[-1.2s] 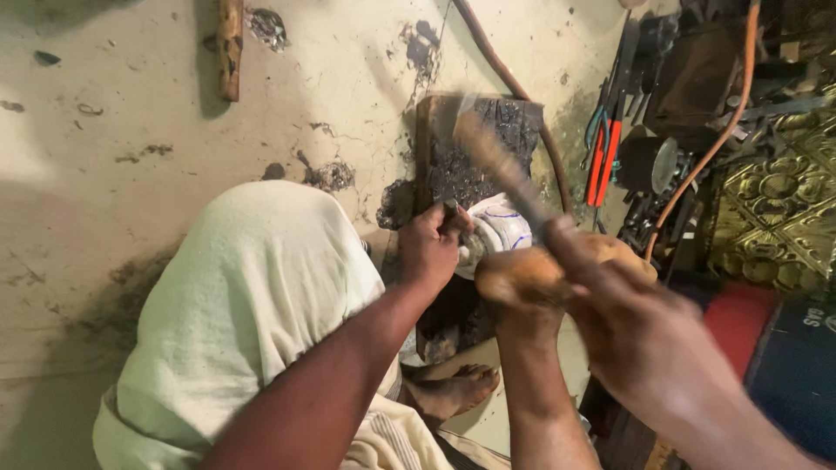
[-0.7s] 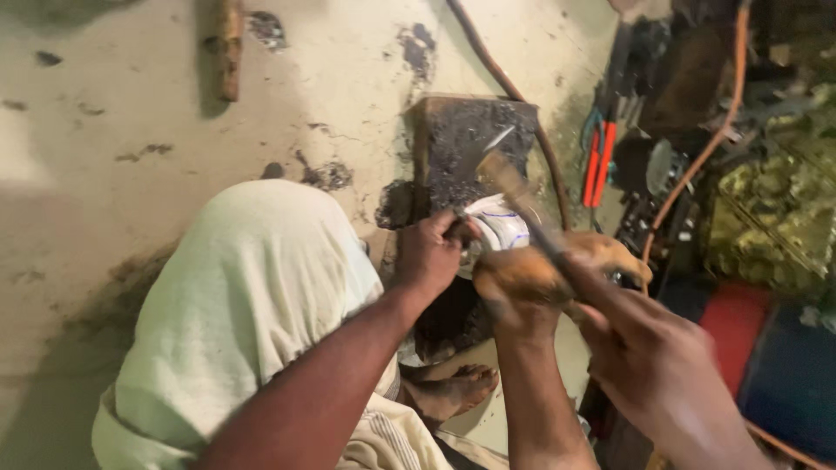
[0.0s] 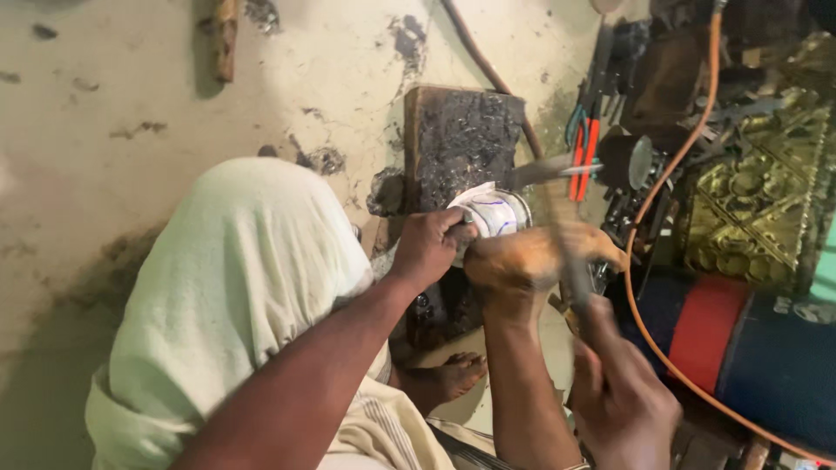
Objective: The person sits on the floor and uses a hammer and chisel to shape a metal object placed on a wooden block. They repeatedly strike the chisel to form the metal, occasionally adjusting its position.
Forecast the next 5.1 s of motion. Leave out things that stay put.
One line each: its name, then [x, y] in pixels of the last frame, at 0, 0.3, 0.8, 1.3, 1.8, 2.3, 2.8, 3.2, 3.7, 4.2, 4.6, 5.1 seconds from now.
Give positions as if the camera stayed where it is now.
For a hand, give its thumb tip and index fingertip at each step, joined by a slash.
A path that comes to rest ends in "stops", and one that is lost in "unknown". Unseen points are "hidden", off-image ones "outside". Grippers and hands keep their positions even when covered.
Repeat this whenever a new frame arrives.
wooden-handled metal hammer: [560, 238] [536, 257] [554, 276] [525, 276] [587, 326] [528, 309] [597, 298] [561, 292] [564, 315] [380, 449] outside outside
small steel chisel: [458, 231] [457, 236] [456, 225] [455, 242] [460, 238] [472, 243] [454, 190] [464, 228] [445, 165] [89, 285] hidden hidden
silver metal piece with blue markings: [491, 214] [491, 214] [491, 214] [491, 214] [491, 214] [491, 214] [491, 214] [491, 214] [491, 214] [491, 214] [491, 214] [491, 295]
left hand: [465, 225]/[466, 217] [473, 228]/[477, 224] [452, 230]/[461, 220] [462, 232]/[465, 222] [467, 245]/[467, 230] [453, 253]/[478, 235] [471, 193]/[460, 185] [476, 225]/[470, 218] [450, 166]/[443, 166] [83, 295]/[73, 290] [121, 356]/[106, 335] [487, 295]/[532, 275]
right hand: [579, 341]/[590, 300] [552, 351]/[568, 310] [550, 362]/[584, 320] [541, 357]/[556, 316] [542, 385]/[578, 350] [505, 369]/[525, 348] [553, 368]/[592, 337] [538, 363]/[569, 325] [531, 367]/[578, 336] [516, 229]/[579, 223] [387, 387]/[477, 314] outside/[447, 373]

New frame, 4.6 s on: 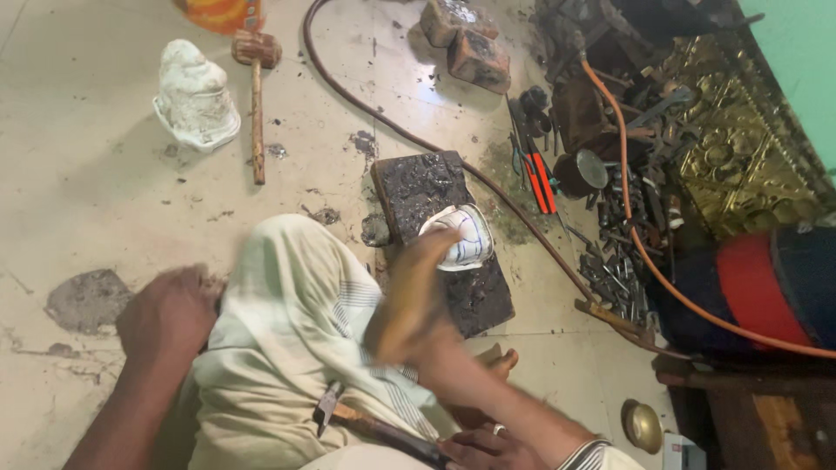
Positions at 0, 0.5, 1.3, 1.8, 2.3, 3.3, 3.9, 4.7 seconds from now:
wooden-handled metal hammer: [374, 428] [419, 407] hidden hidden hidden [436, 327] hidden hidden
silver metal piece with blue markings: [458, 238] [478, 242] [497, 250] [549, 360] [537, 387] [513, 382] [517, 379] [507, 368]
left hand: [210, 283]/[202, 276] [458, 238]/[491, 217] [467, 215]/[490, 212] [445, 274]/[436, 258] [531, 323]/[524, 345] [515, 316]/[499, 351] [500, 277]/[510, 337] [483, 261]/[496, 323]
right hand: [373, 284]/[428, 227] [360, 317]/[396, 247] [458, 359]/[483, 301] [602, 377]/[597, 355] [550, 367]/[528, 366] [532, 355]/[504, 353] [552, 372]/[518, 362] [526, 376]/[507, 362]

